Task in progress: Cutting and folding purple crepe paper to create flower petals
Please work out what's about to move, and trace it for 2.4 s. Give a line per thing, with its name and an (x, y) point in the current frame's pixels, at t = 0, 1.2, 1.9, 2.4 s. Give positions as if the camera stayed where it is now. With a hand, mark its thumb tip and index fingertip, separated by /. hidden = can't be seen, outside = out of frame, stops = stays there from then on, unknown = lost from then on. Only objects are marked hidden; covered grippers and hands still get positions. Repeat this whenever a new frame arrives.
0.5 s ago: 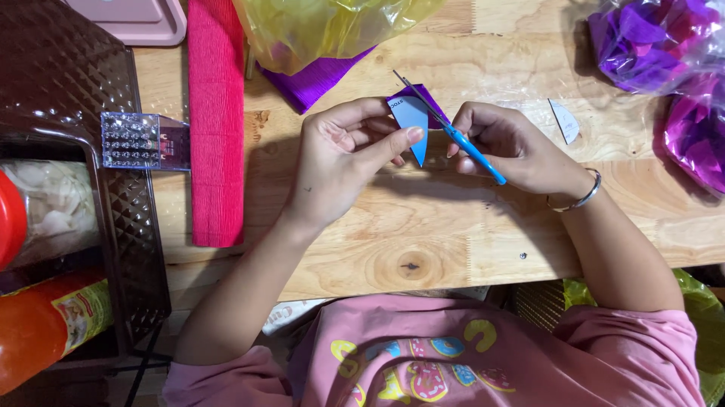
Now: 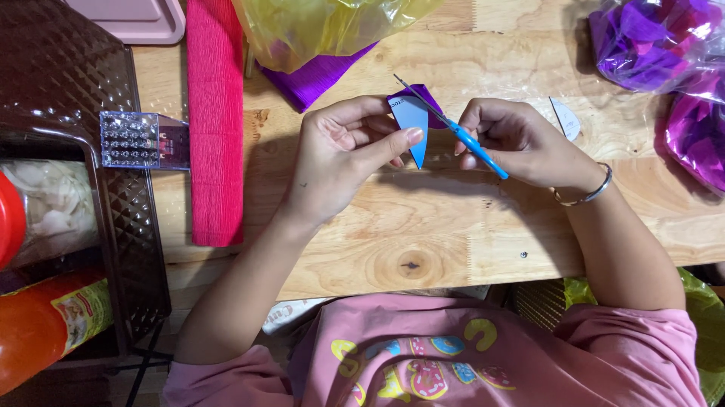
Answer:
blue-handled scissors: (461, 133) (474, 137) (471, 150) (473, 151)
blue petal template with purple crepe paper piece: (413, 119) (417, 139) (421, 157) (422, 163)
left hand: (418, 136)/(415, 118) (418, 156)/(419, 132) (423, 175)/(425, 162) (420, 181)/(429, 162)
right hand: (461, 159)/(467, 149) (494, 159)/(493, 154) (490, 170)/(492, 164) (495, 171)/(494, 162)

